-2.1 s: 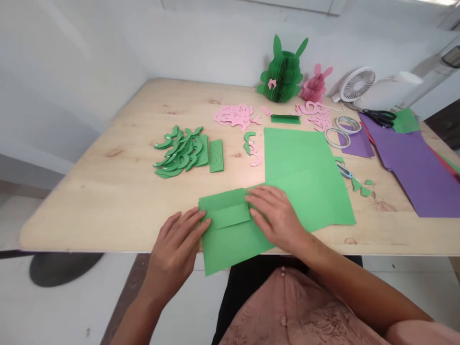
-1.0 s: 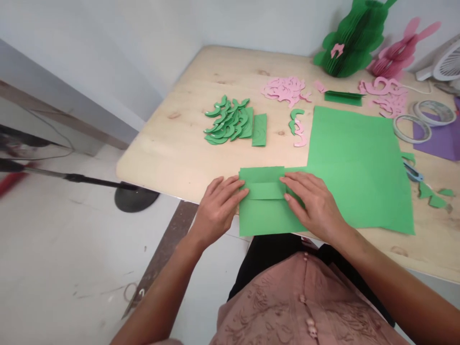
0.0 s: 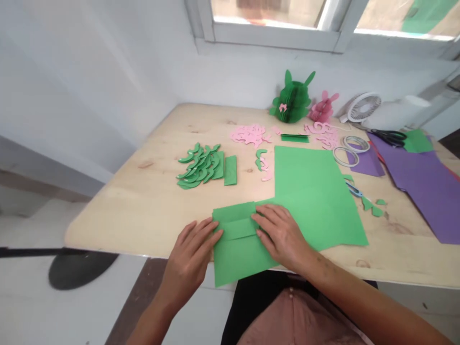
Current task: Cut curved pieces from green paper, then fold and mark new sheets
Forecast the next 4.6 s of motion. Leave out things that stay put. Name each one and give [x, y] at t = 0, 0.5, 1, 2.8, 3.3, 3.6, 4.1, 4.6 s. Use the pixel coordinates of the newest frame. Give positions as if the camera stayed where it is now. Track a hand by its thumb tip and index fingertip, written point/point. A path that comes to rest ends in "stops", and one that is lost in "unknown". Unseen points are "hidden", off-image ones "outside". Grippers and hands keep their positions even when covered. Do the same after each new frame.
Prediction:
right hand: [258, 231]/[250, 219] [260, 228]/[251, 220] [259, 228]/[251, 225] [266, 240]/[259, 229] [270, 238]/[259, 228] [264, 218]/[255, 206] [254, 211]/[248, 208] [253, 210]/[248, 207]

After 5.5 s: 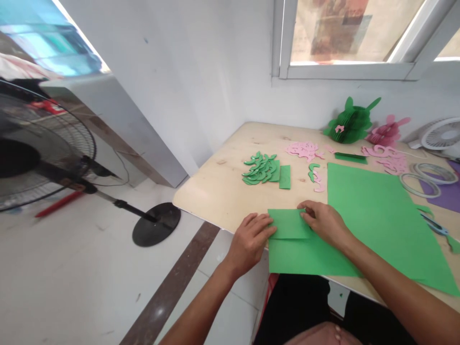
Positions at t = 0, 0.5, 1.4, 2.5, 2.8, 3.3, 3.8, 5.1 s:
right hand: [303, 213]/[298, 209] [306, 213]/[300, 206] [298, 253]/[291, 236] [300, 253]/[290, 236] [300, 252]/[292, 235] [297, 256]/[289, 234] stops

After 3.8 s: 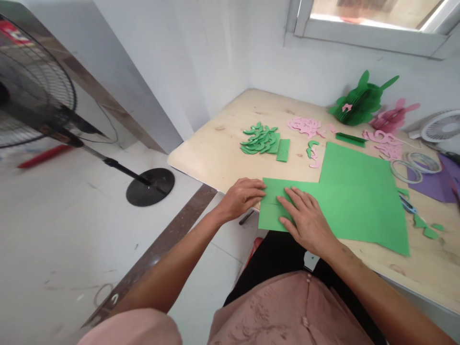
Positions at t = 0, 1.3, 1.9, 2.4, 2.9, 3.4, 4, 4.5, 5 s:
right hand: [282, 218]/[278, 200] [281, 218]/[278, 199] [281, 218]/[278, 199] [279, 220]/[277, 199] [279, 221]/[278, 200] [277, 231]/[276, 207] [280, 223]/[269, 221] [275, 223]/[268, 221] [264, 224]/[267, 207]

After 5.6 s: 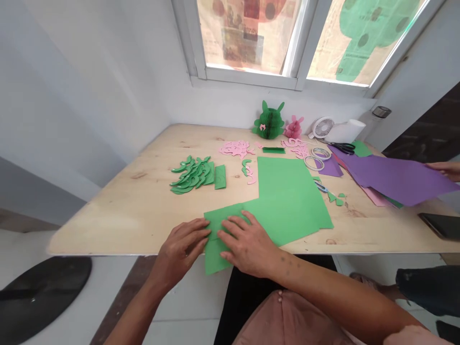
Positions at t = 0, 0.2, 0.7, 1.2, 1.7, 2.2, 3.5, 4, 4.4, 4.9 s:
right hand: [220, 257]/[219, 239] [234, 249]/[230, 232] [221, 252]/[213, 231] [232, 257]/[222, 228] [227, 260]/[210, 244] [227, 253]/[219, 250] [225, 249]/[219, 248] [225, 249]/[218, 248] [226, 248]/[219, 249] [227, 240]/[228, 245]

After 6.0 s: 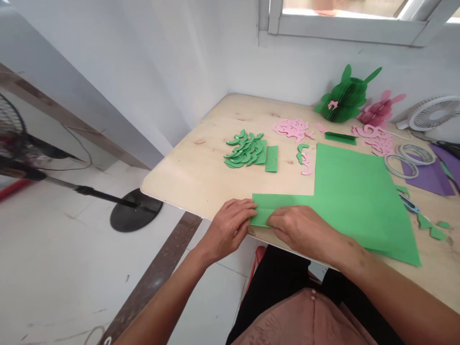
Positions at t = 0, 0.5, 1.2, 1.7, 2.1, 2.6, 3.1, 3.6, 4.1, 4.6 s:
long green paper sheet: [318, 218] [319, 218] [316, 217] [314, 219] [313, 220] [311, 216] stops
left hand: [248, 221]/[260, 216] [248, 224]/[262, 211] [245, 235]/[247, 214] [245, 233]/[247, 216] [245, 232]/[247, 219] [245, 232]/[249, 222] [242, 236]/[249, 228] [260, 251]/[265, 235] [260, 251]/[265, 236] [262, 253]/[270, 238]
right hand: [277, 227]/[279, 235] [278, 227]/[279, 234] [278, 226]/[281, 235] [274, 223]/[282, 232] [276, 220]/[284, 228] [270, 218]/[284, 217] [271, 217]/[283, 213] [269, 216]/[281, 212] stops

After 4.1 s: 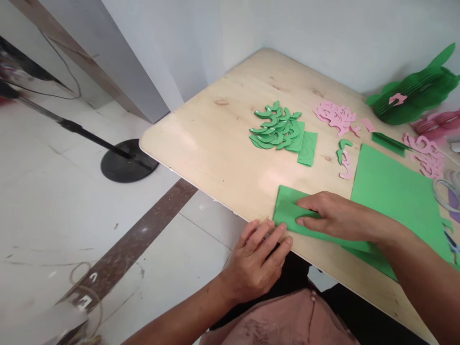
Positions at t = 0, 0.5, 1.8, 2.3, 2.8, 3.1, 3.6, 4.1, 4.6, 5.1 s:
left hand: [279, 257]/[291, 243] [281, 260]/[295, 246] [281, 261]/[294, 248] [281, 261]/[294, 248] [258, 219]/[273, 214] [264, 206]/[282, 202] [261, 206]/[280, 203] [261, 208]/[281, 205] [285, 193]/[288, 187] [284, 189]/[284, 190]

